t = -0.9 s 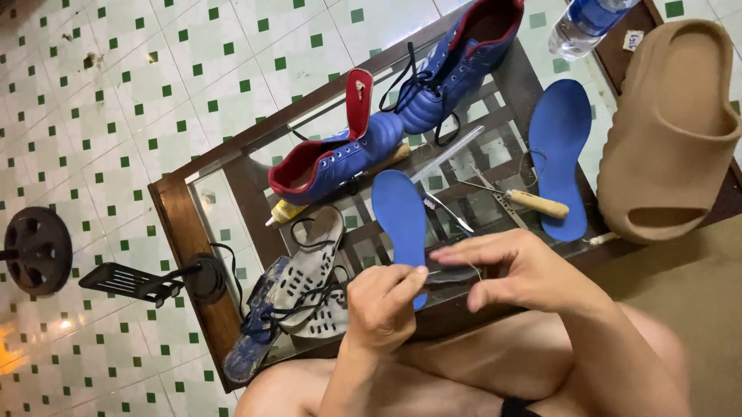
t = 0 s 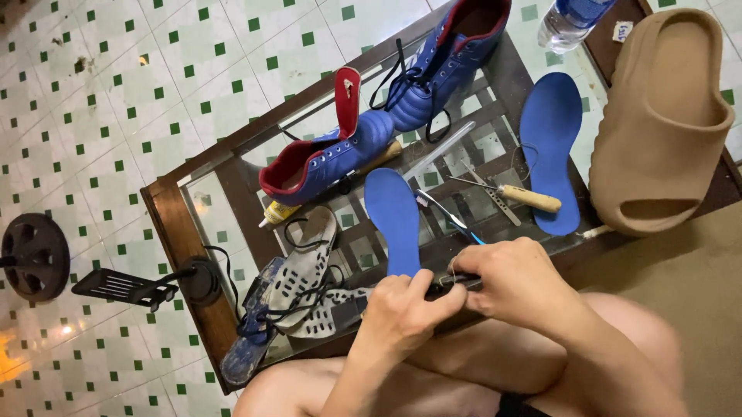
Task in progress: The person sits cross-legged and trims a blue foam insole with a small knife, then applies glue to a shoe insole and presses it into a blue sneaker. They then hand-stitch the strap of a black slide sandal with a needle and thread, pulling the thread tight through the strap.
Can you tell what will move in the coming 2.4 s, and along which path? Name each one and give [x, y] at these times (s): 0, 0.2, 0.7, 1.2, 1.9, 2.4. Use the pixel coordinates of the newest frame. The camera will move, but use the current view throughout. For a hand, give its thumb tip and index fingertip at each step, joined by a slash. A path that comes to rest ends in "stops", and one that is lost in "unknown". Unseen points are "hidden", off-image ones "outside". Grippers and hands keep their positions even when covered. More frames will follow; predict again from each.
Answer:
black shoe sole: [445, 290] [443, 288] [432, 303] [419, 298] stops
yellow rubber band: [450, 276] [446, 272] [436, 274] [419, 265] stops
left hand: [444, 291]/[456, 285] [436, 290]/[443, 287] [422, 289]/[416, 292] [412, 283]/[392, 275] [408, 272]/[397, 244] [408, 272]/[391, 248]
right hand: [470, 295]/[459, 271] [464, 297]/[457, 268] [457, 279]/[453, 267] [450, 266]/[442, 267] [457, 264]/[458, 268] [451, 272]/[467, 279]

